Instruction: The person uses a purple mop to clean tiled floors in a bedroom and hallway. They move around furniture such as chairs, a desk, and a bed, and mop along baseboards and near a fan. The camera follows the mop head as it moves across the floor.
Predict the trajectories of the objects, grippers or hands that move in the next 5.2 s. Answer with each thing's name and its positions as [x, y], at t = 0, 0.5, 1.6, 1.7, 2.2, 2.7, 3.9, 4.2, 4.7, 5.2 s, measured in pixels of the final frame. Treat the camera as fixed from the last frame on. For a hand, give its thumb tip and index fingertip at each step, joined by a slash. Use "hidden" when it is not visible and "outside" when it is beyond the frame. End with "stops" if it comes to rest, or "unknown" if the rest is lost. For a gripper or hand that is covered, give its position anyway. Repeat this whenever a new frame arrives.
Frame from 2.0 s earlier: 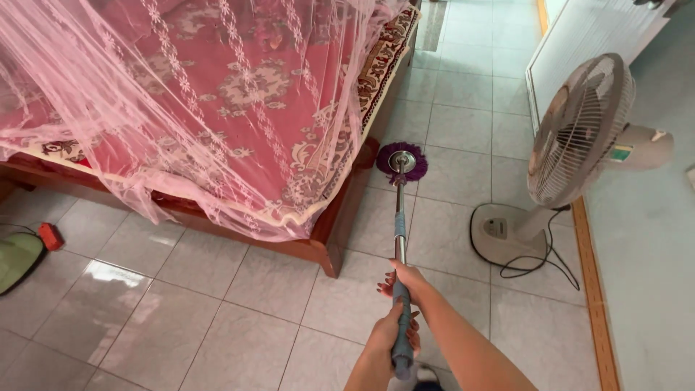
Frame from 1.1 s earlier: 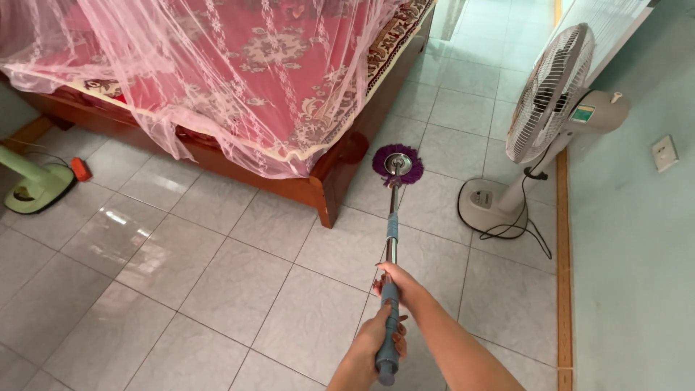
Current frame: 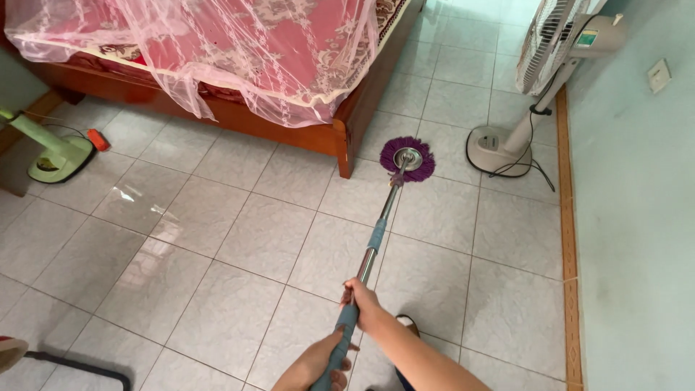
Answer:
purple spin mop with metal and blue handle: [377, 235] [413, 159] [431, 55] [434, 49] [459, 10] outside outside outside outside outside
left hand: [339, 327]/[355, 349] [398, 225]/[408, 241] [419, 95]/[423, 103] [424, 89]/[431, 100] [454, 41]/[459, 49] [465, 2]/[473, 7] outside outside outside outside
right hand: [344, 285]/[346, 287] [391, 201]/[391, 203] [412, 88]/[416, 90] [416, 83]/[417, 85] [446, 46]/[445, 49] [461, 10]/[458, 12] outside outside outside outside

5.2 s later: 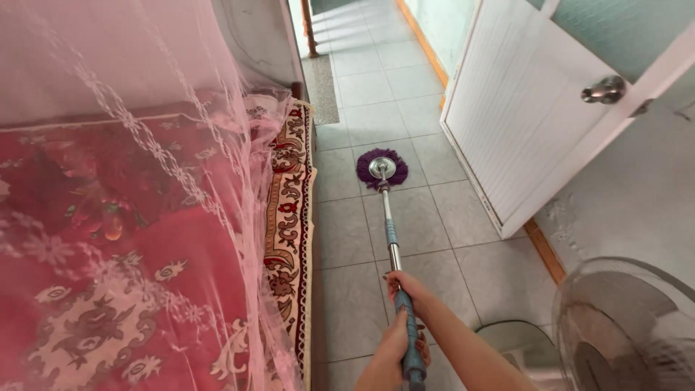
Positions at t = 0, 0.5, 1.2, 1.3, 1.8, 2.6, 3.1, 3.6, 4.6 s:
purple spin mop with metal and blue handle: [391, 231] [431, 307] outside outside outside outside outside outside outside
left hand: [402, 310]/[421, 329] outside outside outside outside outside outside outside outside
right hand: [386, 276]/[388, 279] [424, 349]/[423, 348] outside outside outside outside outside outside outside

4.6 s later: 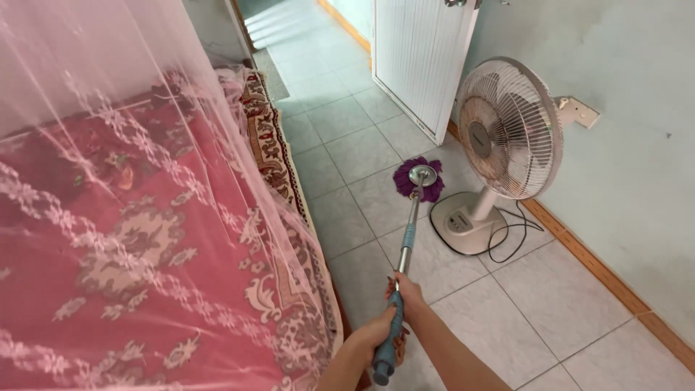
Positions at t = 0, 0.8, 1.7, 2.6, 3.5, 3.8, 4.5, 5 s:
purple spin mop with metal and blue handle: [409, 236] [412, 174] [351, 256] [442, 146] [392, 76] [380, 57] [362, 24] [341, 7]
left hand: [396, 306]/[403, 334] [390, 226]/[393, 249] [300, 344]/[312, 349] [465, 205]/[487, 214] [403, 108]/[420, 114] [391, 85]/[404, 89] [368, 42]/[379, 43] [341, 28]/[350, 28]
right hand: [393, 274]/[388, 284] [393, 207]/[387, 213] [325, 299]/[323, 313] [456, 186]/[459, 191] [401, 110]/[406, 116] [389, 88]/[394, 95] [367, 55]/[372, 61] [343, 34]/[346, 40]

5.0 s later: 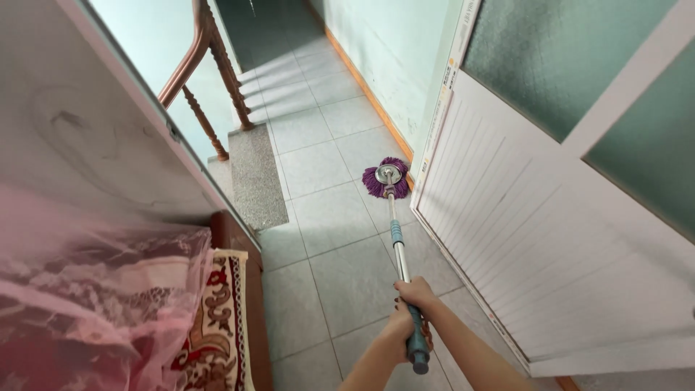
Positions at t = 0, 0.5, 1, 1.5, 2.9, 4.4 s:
purple spin mop with metal and blue handle: [396, 231] [395, 177] [384, 125] [355, 95] [408, 161] [390, 121]
left hand: [395, 296]/[421, 321] [407, 238]/[431, 249] [396, 163]/[418, 173] [347, 137]/[358, 144] [448, 193]/[444, 212] [404, 155]/[407, 168]
right hand: [396, 285]/[399, 291] [404, 225]/[409, 231] [393, 167]/[396, 175] [360, 126]/[367, 129] [445, 209]/[442, 216] [427, 159]/[423, 168]

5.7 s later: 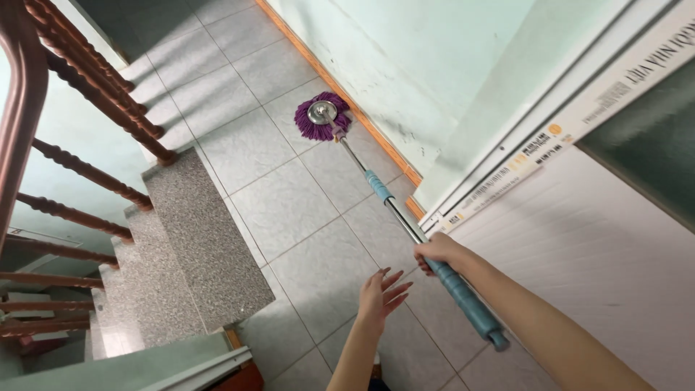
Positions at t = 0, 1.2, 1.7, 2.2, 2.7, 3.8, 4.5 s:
purple spin mop with metal and blue handle: [378, 187] [524, 298] [508, 288] [395, 195] [395, 204] [523, 346] [423, 229]
left hand: [382, 270]/[391, 268] [554, 305]/[541, 318] [531, 290]/[526, 298] [411, 245]/[413, 248] [424, 230]/[418, 243] [564, 342]/[566, 344] [467, 229]/[469, 230]
right hand: [416, 258]/[421, 260] outside outside/[672, 384] [464, 250]/[455, 244] [465, 270]/[463, 263] outside [544, 336]/[519, 319]

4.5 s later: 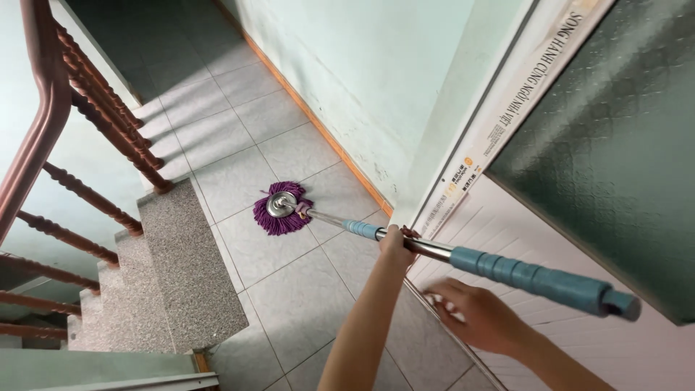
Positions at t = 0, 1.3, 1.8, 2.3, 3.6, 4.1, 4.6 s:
purple spin mop with metal and blue handle: [362, 229] [298, 283] [277, 270] [252, 322] outside [362, 345] [353, 341]
left hand: [399, 230]/[400, 230] [324, 313]/[329, 314] [292, 309]/[297, 310] [272, 377]/[280, 372] outside outside outside
right hand: [441, 308]/[422, 294] [290, 288]/[294, 289] [273, 279]/[277, 283] [248, 334]/[254, 334] [277, 388]/[285, 388] [340, 326]/[345, 328] [341, 321]/[348, 324]

